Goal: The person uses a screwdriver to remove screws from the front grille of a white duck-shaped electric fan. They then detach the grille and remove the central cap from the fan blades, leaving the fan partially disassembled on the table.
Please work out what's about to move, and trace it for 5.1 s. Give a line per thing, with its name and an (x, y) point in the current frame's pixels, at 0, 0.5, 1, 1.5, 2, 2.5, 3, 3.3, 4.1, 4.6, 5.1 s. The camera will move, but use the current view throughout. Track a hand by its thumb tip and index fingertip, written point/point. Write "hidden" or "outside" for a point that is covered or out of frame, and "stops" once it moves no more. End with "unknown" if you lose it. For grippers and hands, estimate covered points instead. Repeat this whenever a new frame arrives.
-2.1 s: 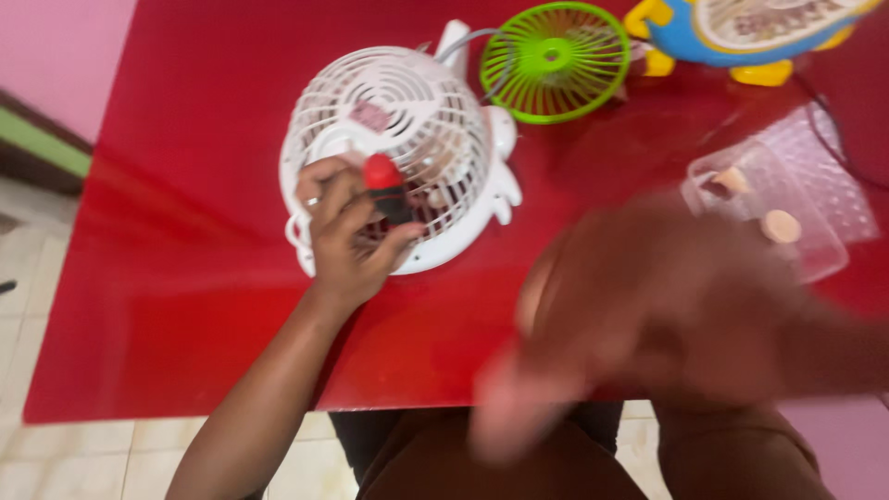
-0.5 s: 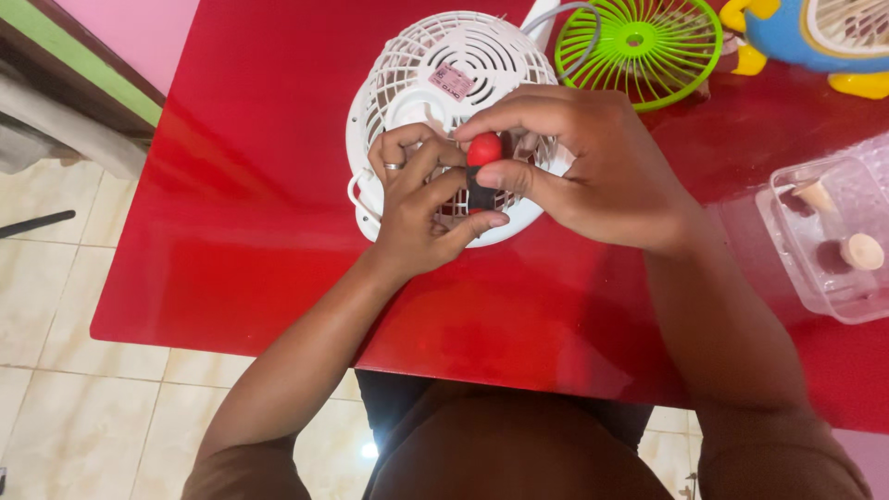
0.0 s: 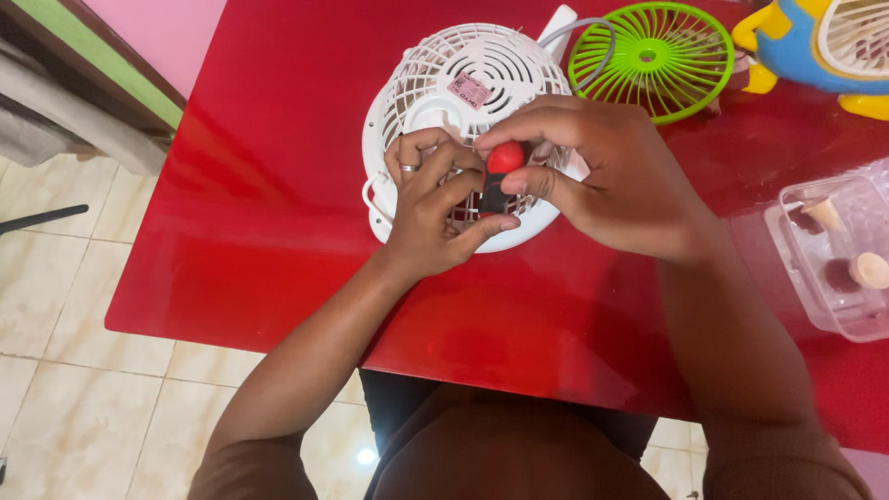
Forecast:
white duck-shaped electric fan: (475, 136) (477, 137) (485, 137) (488, 140) (493, 135) stops
red and black screwdriver: (500, 178) (501, 185) (508, 182) (498, 196) (503, 202) (505, 195) (498, 203) (511, 190) stops
left hand: (520, 229)/(492, 191) (524, 228)/(485, 191) (521, 231)/(484, 202) (519, 240)/(507, 191) (510, 237)/(510, 182) (511, 240)/(504, 184) (522, 247)/(505, 188) (518, 239)/(506, 198) (523, 239)/(502, 196) (521, 241)/(506, 188) (517, 239)/(503, 198)
right hand: (503, 180)/(487, 144) (480, 209)/(511, 159) (498, 207)/(514, 158) (511, 198)/(517, 173) (507, 195)/(498, 175) (502, 204)/(498, 169) (507, 214)/(503, 182) (507, 207)/(527, 167) (511, 206)/(516, 169) (511, 208)/(538, 172) (509, 207)/(535, 169)

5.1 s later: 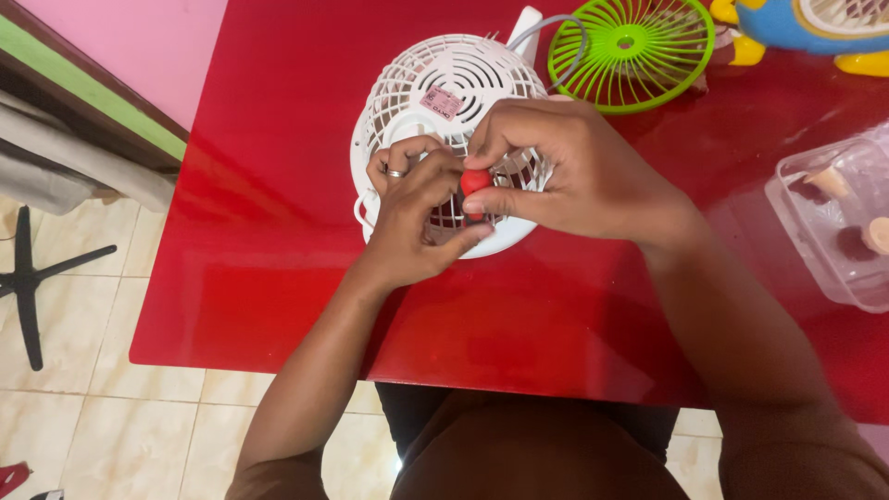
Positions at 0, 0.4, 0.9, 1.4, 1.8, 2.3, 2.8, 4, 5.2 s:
white duck-shaped electric fan: (456, 143) (453, 143) (458, 142) (485, 145) (472, 148) (472, 148) (472, 148) (472, 148) (493, 155)
red and black screwdriver: (475, 196) (472, 197) (473, 169) (454, 208) (450, 213) (458, 210) (448, 213) (445, 215) (300, 117)
left hand: (493, 238)/(475, 199) (490, 243)/(478, 205) (436, 199)/(397, 117) (430, 179)/(410, 145) (463, 260)/(442, 203) (453, 260)/(459, 200) (447, 239)/(456, 192) (451, 246)/(463, 197) (332, 136)/(315, 108)
right hand: (470, 210)/(490, 170) (477, 209)/(471, 166) (475, 195)/(467, 139) (462, 232)/(447, 188) (451, 243)/(437, 189) (436, 249)/(413, 186) (441, 228)/(434, 190) (441, 246)/(431, 197) (466, 207)/(463, 119)

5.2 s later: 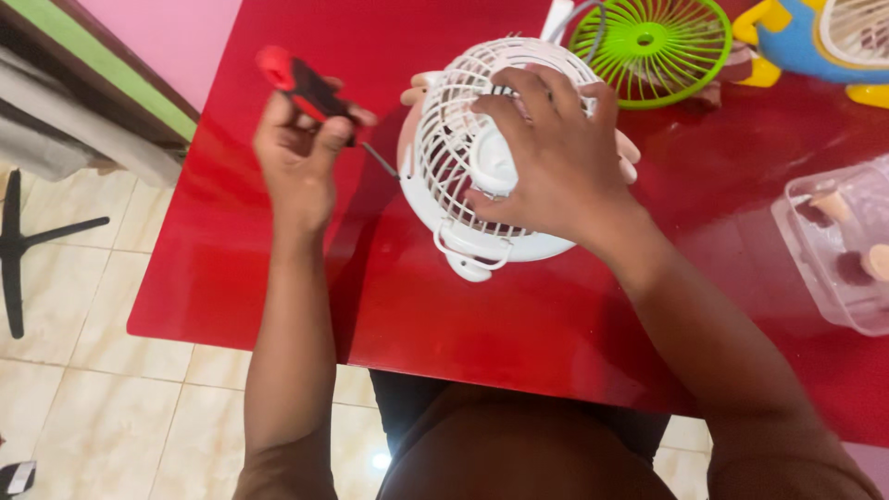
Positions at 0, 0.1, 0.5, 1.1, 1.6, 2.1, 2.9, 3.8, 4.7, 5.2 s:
white duck-shaped electric fan: (508, 150) (507, 160) (536, 192) stops
red and black screwdriver: (317, 97) (339, 108) (409, 152) (449, 183) (443, 184) (443, 193) (444, 183) (422, 176) (424, 184) (433, 195)
left hand: (349, 119)/(332, 89) (369, 129)/(355, 101) (429, 194)/(428, 155) (452, 226)/(441, 178) (454, 221)/(448, 185) (439, 217)/(454, 179) (440, 203)/(456, 162) (406, 193)/(428, 166) (419, 211)/(426, 173) (428, 213)/(443, 173)
right hand: (476, 200)/(481, 112) (476, 199)/(486, 121) (464, 169)/(481, 125) (432, 206)/(441, 159) (440, 185)/(442, 155) (453, 178)/(434, 158) (445, 184)/(439, 155) (614, 195)/(610, 155) (598, 188)/(599, 136) (426, 176)/(403, 146)

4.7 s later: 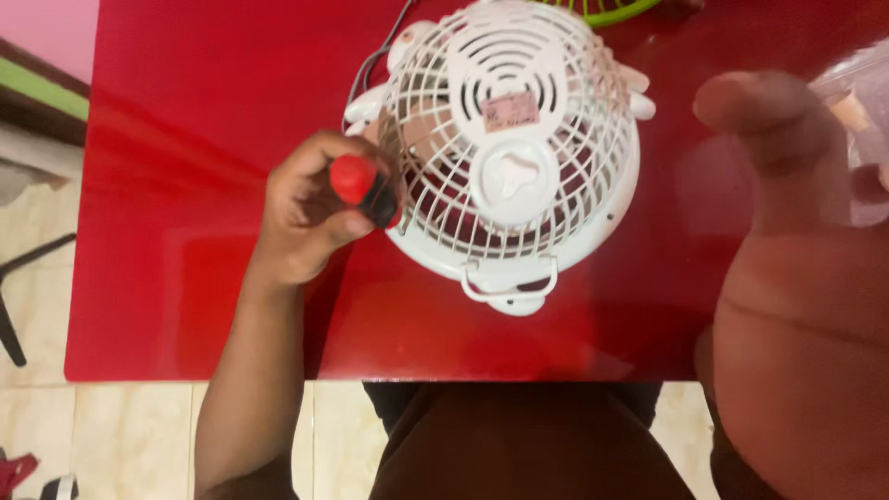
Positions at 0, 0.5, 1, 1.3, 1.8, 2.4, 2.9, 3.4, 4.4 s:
white duck-shaped electric fan: (506, 143) (506, 143) (506, 143) (506, 143) (506, 143) (499, 172) (538, 216) stops
red and black screwdriver: (368, 192) (380, 204) (373, 204) (371, 203) (380, 198) (257, 121) (346, 159) (389, 177) (421, 165)
left hand: (367, 228)/(369, 176) (383, 219)/(393, 167) (397, 235)/(395, 194) (401, 233)/(377, 201) (396, 219)/(396, 188) (285, 141)/(272, 108) (360, 193)/(359, 132) (400, 211)/(414, 144) (446, 223)/(419, 191)
right hand: (570, 198)/(561, 126) (359, 192)/(323, 160) (372, 207)/(351, 177) (368, 221)/(363, 177) (367, 208)/(366, 173) (421, 210)/(396, 110) (455, 222)/(442, 137) (411, 197)/(343, 144) (412, 183)/(408, 118)

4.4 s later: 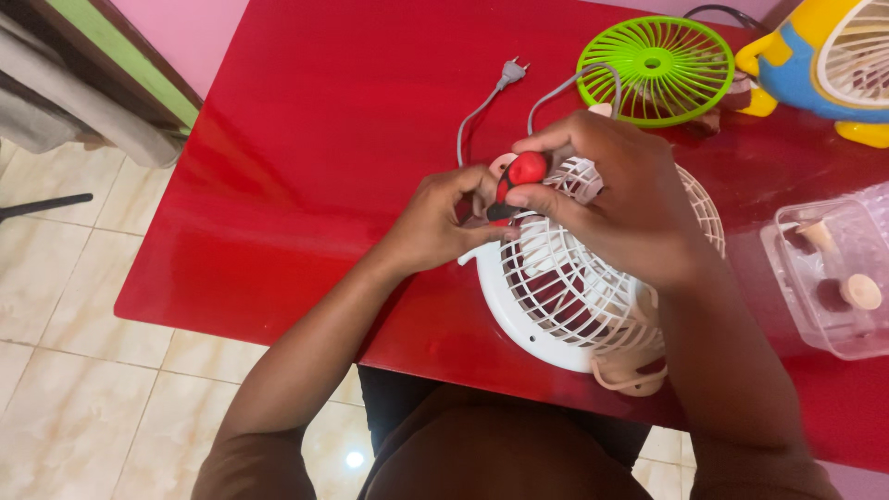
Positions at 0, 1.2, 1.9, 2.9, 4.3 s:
red and black screwdriver: (514, 186) (503, 188) (507, 194) (514, 197) (579, 124)
left hand: (512, 241)/(495, 208) (498, 226)/(485, 218) (494, 252)/(504, 221) (462, 273)/(480, 220) (484, 189)/(480, 175)
right hand: (515, 196)/(528, 145) (512, 200)/(488, 131) (511, 214)/(503, 167) (513, 200)/(507, 112) (573, 145)/(594, 90)

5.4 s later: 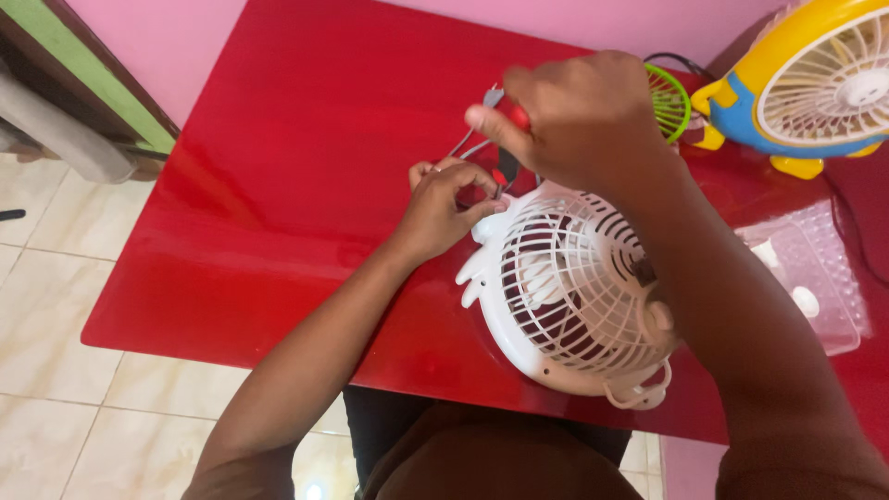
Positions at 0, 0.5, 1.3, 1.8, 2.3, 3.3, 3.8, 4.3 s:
right hand: (482, 123)/(534, 105) (484, 167)/(525, 137) (481, 142)/(498, 138) (473, 168)/(494, 147) (473, 173)/(488, 143) (476, 174)/(485, 139) (486, 133)/(509, 126) (489, 139)/(532, 127)

